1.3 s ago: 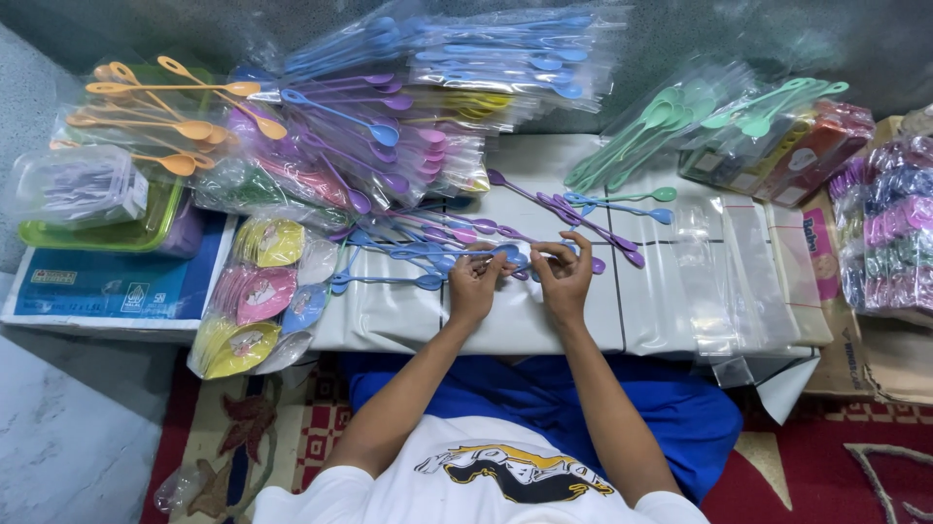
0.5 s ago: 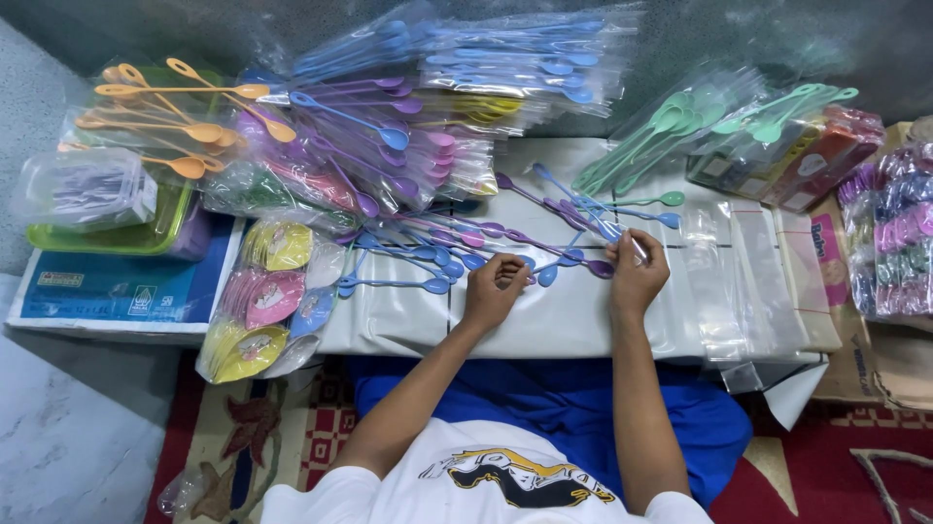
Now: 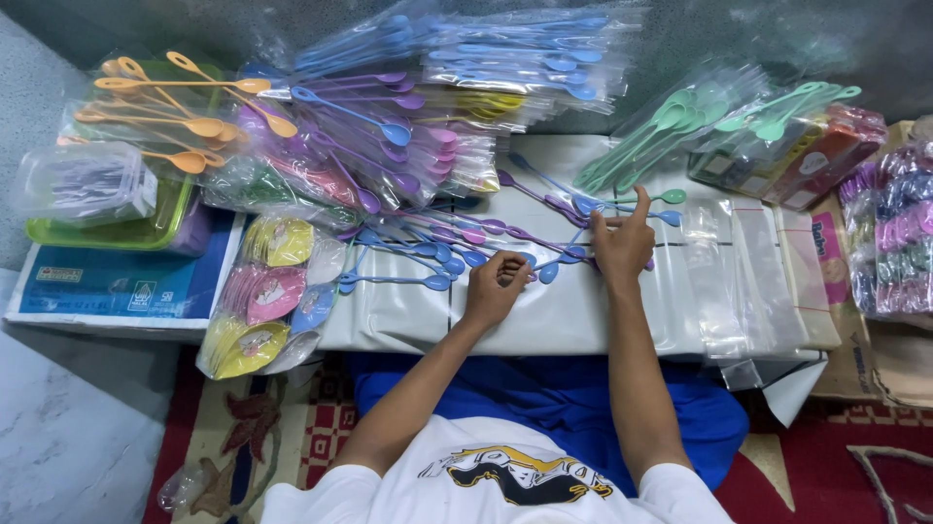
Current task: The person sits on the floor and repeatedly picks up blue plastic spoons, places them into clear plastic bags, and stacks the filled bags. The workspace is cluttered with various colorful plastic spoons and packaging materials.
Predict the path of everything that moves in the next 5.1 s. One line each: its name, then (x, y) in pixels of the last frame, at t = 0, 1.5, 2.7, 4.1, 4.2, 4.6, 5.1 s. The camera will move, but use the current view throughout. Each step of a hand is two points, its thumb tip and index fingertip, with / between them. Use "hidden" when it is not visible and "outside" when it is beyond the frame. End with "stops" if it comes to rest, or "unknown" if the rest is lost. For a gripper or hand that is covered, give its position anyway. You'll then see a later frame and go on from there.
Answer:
long blue plastic spoon: hidden (535, 261) (530, 267) (562, 251) (569, 243) (555, 158) (583, 98)
clear plastic sleeve: hidden (470, 239) (452, 242) (452, 239) (451, 238) (442, 236) (458, 222)
left hand: (529, 267)/(526, 263) (544, 280)/(540, 254) (517, 262)/(510, 257) (505, 258)/(504, 252) (503, 257)/(501, 252) (505, 256)/(505, 255) (515, 239)/(510, 226)
right hand: (600, 216)/(637, 187) (577, 268)/(569, 259) (611, 266)/(612, 237) (598, 239)/(613, 232) (600, 218)/(610, 206) (578, 102)/(575, 100) (624, 58)/(615, 55)

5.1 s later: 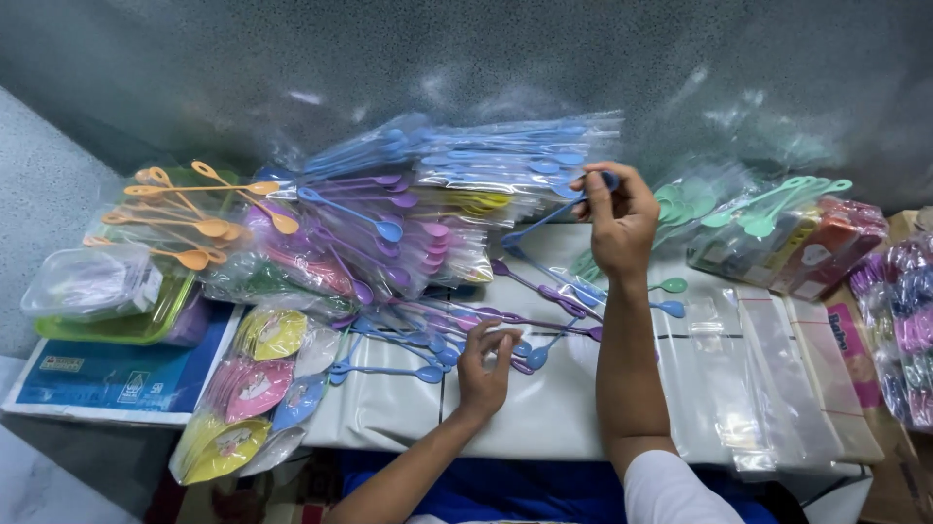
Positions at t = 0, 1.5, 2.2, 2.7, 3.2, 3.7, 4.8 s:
long blue plastic spoon: (558, 213) (614, 192) (572, 185) (470, 194) (441, 210) (490, 190) (432, 155)
clear plastic sleeve: (449, 320) (456, 188) (459, 195) (465, 196) (449, 211) (498, 193) (439, 159)
left hand: (506, 338)/(501, 324) (513, 179)/(500, 173) (534, 189)/(521, 185) (533, 190)/(515, 176) (562, 205)/(550, 187) (547, 204)/(542, 184) (487, 197)/(479, 173)
right hand: (597, 175)/(589, 171) (713, 191)/(703, 178) (655, 180)/(645, 164) (583, 184)/(563, 174) (549, 201)/(530, 215) (591, 189)/(574, 187) (503, 235)/(516, 185)

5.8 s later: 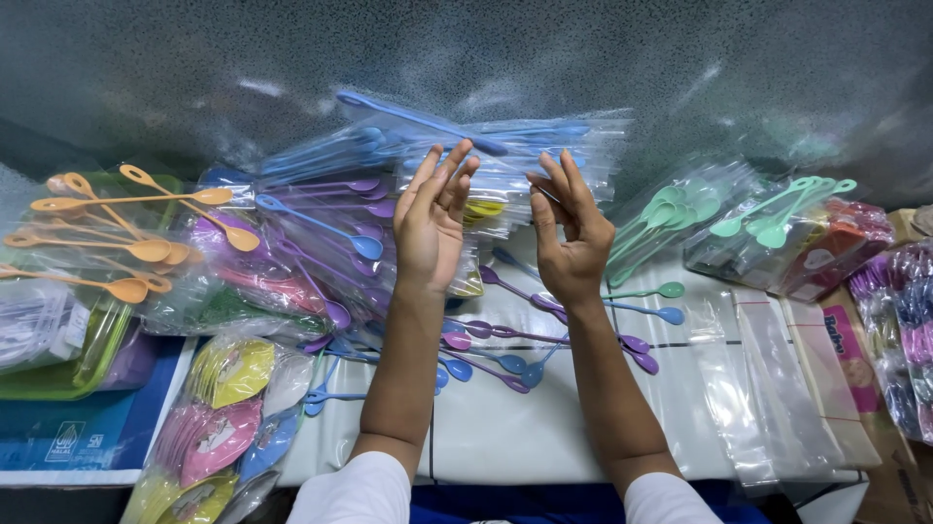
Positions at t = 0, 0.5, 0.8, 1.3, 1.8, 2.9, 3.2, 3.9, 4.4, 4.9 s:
long blue plastic spoon: (423, 122) (406, 168) (397, 193) (416, 193) (414, 190) (406, 199) (407, 200) (434, 145) (343, 142) (349, 140)
clear plastic sleeve: (434, 127) (420, 164) (406, 188) (429, 186) (426, 186) (417, 189) (418, 190) (442, 145) (353, 139) (360, 136)
left hand: (443, 172)/(440, 148) (463, 181)/(453, 164) (447, 175)/(438, 162) (407, 174)/(439, 183) (422, 175)/(437, 192) (425, 173)/(440, 195) (399, 176)/(436, 195) (446, 227)/(480, 263) (512, 254)/(530, 283) (582, 267)/(577, 253)
right hand: (537, 195)/(559, 154) (491, 219)/(498, 163) (496, 212)/(502, 165) (507, 202)/(507, 167) (498, 209)/(493, 165) (492, 203)/(487, 172) (497, 192)/(497, 159) (466, 128)/(454, 121) (413, 123)/(404, 93) (699, 314)/(696, 307)

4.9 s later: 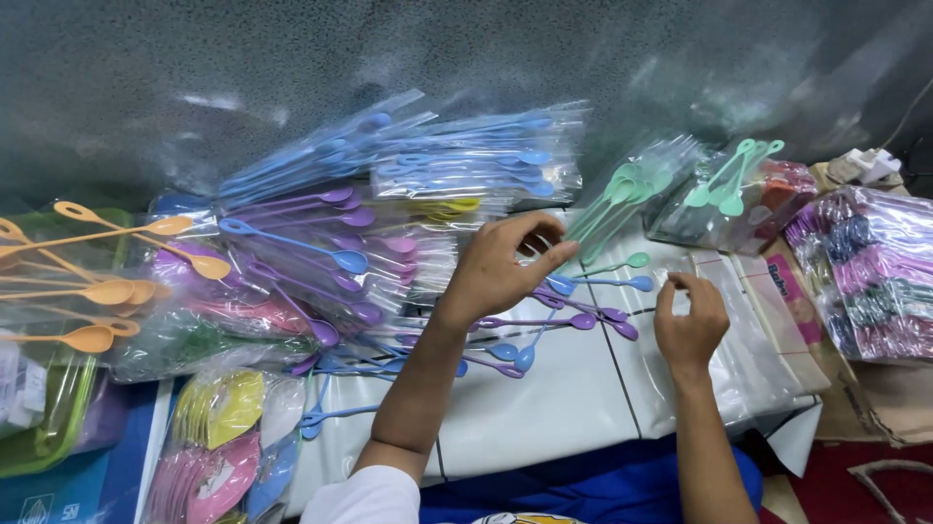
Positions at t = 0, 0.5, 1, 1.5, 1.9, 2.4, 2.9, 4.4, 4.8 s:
clear plastic sleeve: (691, 346) (691, 346) (702, 340) (533, 241) (512, 235) (509, 220) (470, 226) (497, 233) (496, 245)
left hand: (576, 249)/(566, 237) (599, 304)/(585, 254) (591, 304)/(588, 245) (532, 205)/(518, 194) (502, 202)/(499, 186) (511, 203)/(496, 186) (460, 181)/(444, 181) (515, 208)/(500, 202) (525, 227)/(495, 211)
right hand: (671, 279)/(668, 273) (681, 317)/(681, 312) (670, 287)/(666, 282) (556, 231)/(537, 210) (540, 247)/(531, 246) (507, 276)/(511, 262) (508, 267)/(509, 257) (534, 261)/(533, 251) (607, 295)/(601, 280)

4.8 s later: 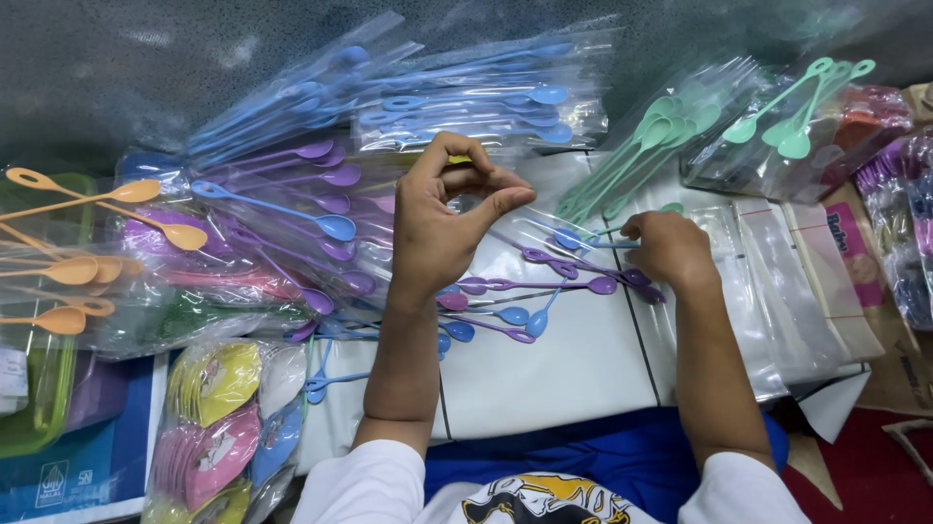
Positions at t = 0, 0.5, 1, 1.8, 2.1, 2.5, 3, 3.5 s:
clear plastic sleeve: (496, 218) (503, 226) (493, 194) (515, 191) (522, 186) (527, 190) (529, 174) (529, 172)
long blue plastic spoon: (615, 245) (627, 248) (640, 183) (749, 142) (783, 152) (777, 152) (602, 191) (602, 189)
left hand: (534, 192)/(496, 173) (545, 208)/(523, 173) (516, 179)/(514, 164) (551, 187)/(542, 173) (552, 184)/(548, 165) (558, 190)/(554, 172) (556, 180)/(547, 165) (562, 180)/(546, 165)
right hand: (634, 253)/(628, 235) (668, 264)/(668, 256) (671, 208)/(673, 196) (754, 124)/(904, 107) (825, 136)/(877, 112) (793, 124)/(835, 109) (587, 136)/(590, 129) (568, 165)/(576, 157)

